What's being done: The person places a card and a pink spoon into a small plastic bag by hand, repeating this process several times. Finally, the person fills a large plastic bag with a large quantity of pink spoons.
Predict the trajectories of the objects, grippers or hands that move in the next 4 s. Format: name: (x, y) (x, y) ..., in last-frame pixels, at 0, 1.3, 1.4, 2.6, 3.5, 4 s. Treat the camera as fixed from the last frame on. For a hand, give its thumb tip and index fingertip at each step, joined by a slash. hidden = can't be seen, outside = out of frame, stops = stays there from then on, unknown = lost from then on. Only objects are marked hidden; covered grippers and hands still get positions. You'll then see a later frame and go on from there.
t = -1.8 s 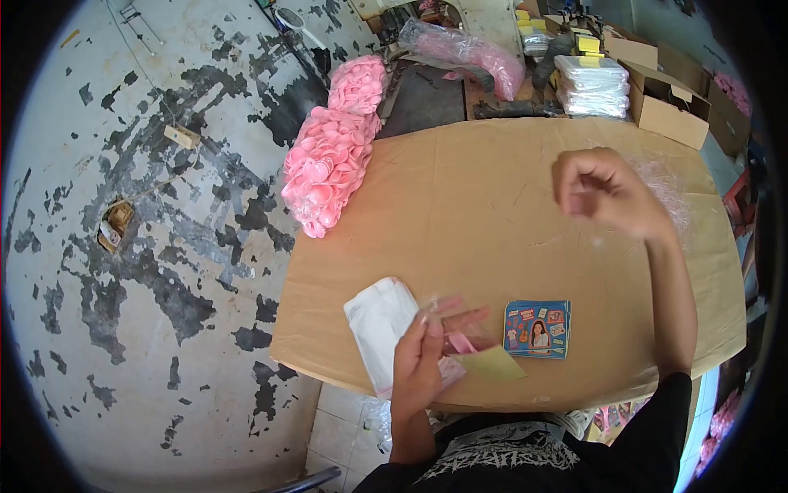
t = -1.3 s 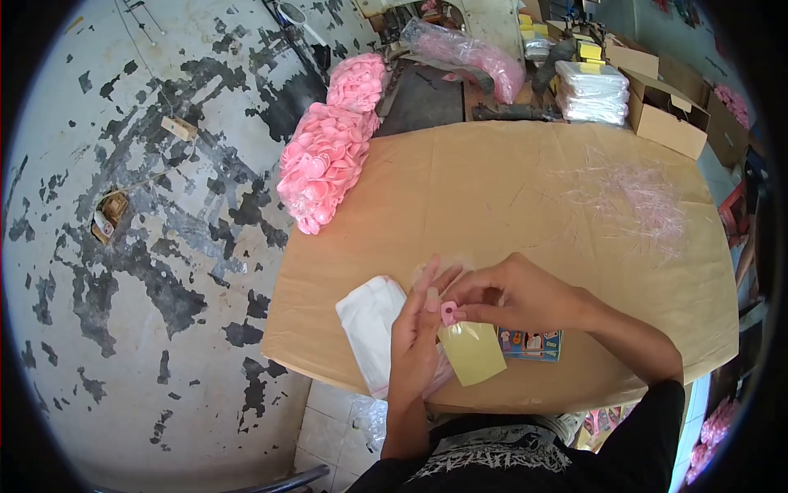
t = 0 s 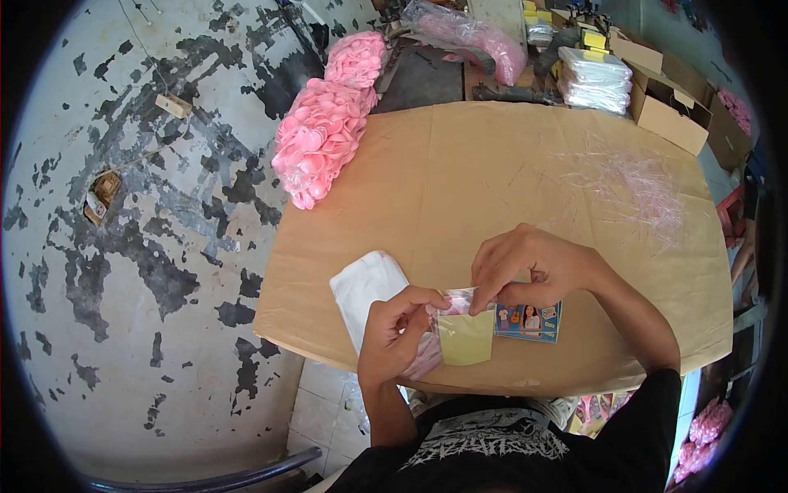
small clear bag with yellow card and pink spoon: (465, 328) (484, 332) (480, 336) (475, 335) hidden hidden
left hand: (423, 308)/(441, 301) (446, 323)/(458, 304) (441, 321)/(460, 306) (463, 333)/(443, 326) (332, 426)/(335, 424) (386, 373)/(364, 334)
right hand: (499, 297)/(476, 308) (509, 295)/(485, 309) (510, 300)/(491, 314) (528, 290)/(497, 294) (675, 364)/(679, 337) (416, 326)/(413, 285)

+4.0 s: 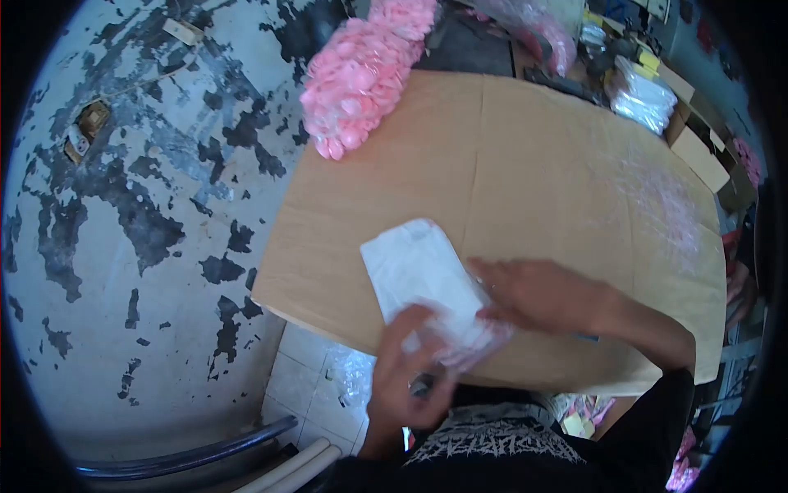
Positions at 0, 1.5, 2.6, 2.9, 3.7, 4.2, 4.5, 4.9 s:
large clear bag of pink spoons: (352, 84) (222, 158) (381, 271) (386, 255) (385, 241) (384, 246) (392, 243) (393, 234)
left hand: (452, 370)/(438, 324) (314, 386)/(299, 302) (448, 223)/(459, 198) (437, 193)/(459, 178) (464, 207)/(463, 189) (455, 214)/(474, 198) (458, 216)/(479, 196) (459, 213)/(471, 189)

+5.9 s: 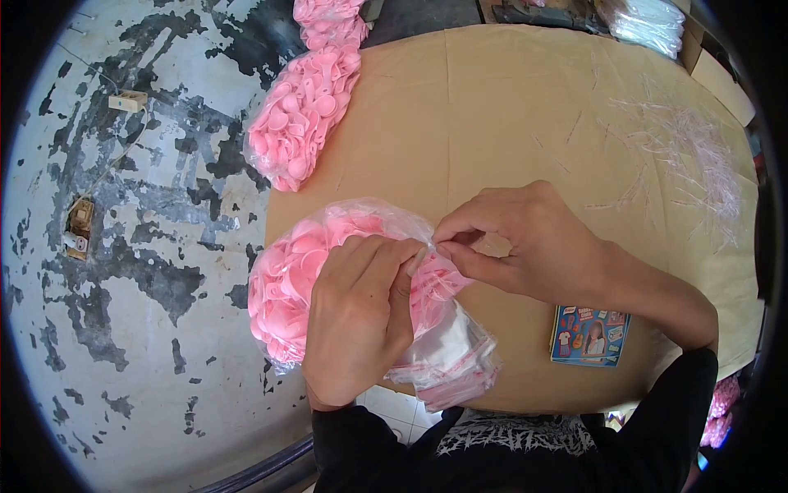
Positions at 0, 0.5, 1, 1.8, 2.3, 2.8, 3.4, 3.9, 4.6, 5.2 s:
large clear bag of pink spoons: (347, 282) (349, 285) (352, 287) (353, 281) (346, 282) (314, 276) (327, 254) (336, 253) (333, 261) (339, 269)
left hand: (402, 265)/(412, 252) (413, 270)/(423, 256) (414, 276)/(428, 261) (404, 278)/(413, 263) (391, 222)/(397, 206) (366, 218)/(371, 188) (395, 236)/(394, 209) (404, 237)/(408, 214) (403, 221)/(410, 209) (405, 221)/(412, 205)
right hand: (459, 256)/(458, 246) (454, 265)/(460, 237) (452, 259)/(456, 226) (470, 254)/(461, 245) (440, 222)/(427, 189) (412, 210)/(384, 172) (444, 215)/(429, 188) (441, 204)/(437, 186) (438, 199)/(443, 181) (444, 194)/(445, 177)

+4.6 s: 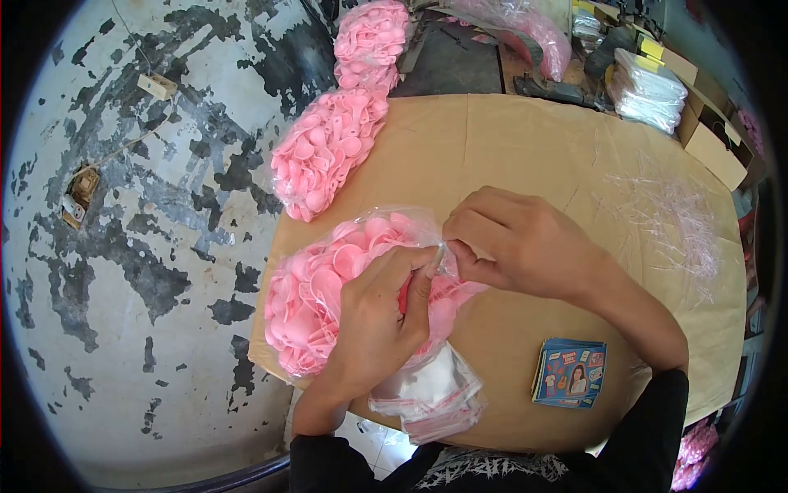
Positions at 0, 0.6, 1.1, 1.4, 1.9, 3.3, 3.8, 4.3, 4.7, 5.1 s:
large clear bag of pink spoons: (361, 291) (365, 299) (358, 303) (355, 303) (358, 305) (358, 304) (358, 305) (360, 304) (368, 302) (377, 301)

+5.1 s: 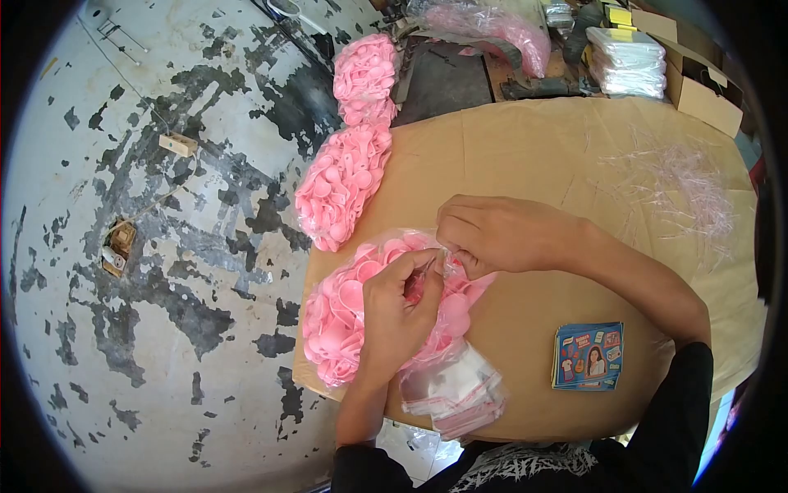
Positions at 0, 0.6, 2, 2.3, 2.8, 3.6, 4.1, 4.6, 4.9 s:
large clear bag of pink spoons: (389, 306) (386, 306) (378, 310) (374, 312) (372, 311) (374, 306) stops
right hand: (464, 259)/(456, 241) (463, 250)/(464, 237) (464, 231)/(456, 218) (467, 251)/(454, 240) (469, 243)/(456, 235) (457, 246)/(446, 235) (462, 250)/(453, 236) (481, 238)/(472, 224) (456, 252)/(446, 243)

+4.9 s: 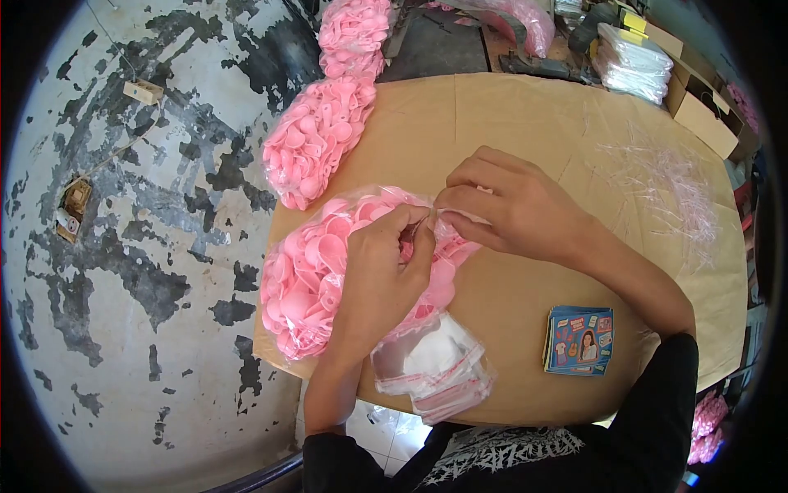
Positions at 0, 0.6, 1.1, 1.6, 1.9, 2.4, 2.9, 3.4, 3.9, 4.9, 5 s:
large clear bag of pink spoons: (361, 271) (362, 271) (364, 265) (351, 277) (345, 290) (354, 316) (354, 301) (342, 284) (348, 280) (359, 271) (366, 271)
left hand: (426, 230)/(428, 221) (431, 228)/(435, 222) (413, 225)/(415, 219) (430, 228)/(433, 218) (364, 208)/(357, 203) (297, 278)/(228, 195) (252, 271)/(257, 261) (236, 321)/(224, 296) (218, 305)/(245, 293) (304, 206)/(306, 197) (311, 214)/(316, 205)
right hand: (461, 216)/(453, 203) (465, 215)/(462, 204) (480, 206)/(480, 184) (460, 199)/(453, 187) (468, 154)/(466, 149) (468, 258)/(443, 251) (472, 262)/(447, 249) (750, 322)/(750, 322) (715, 412)/(716, 411) (443, 264)/(425, 234) (446, 254)/(421, 224)

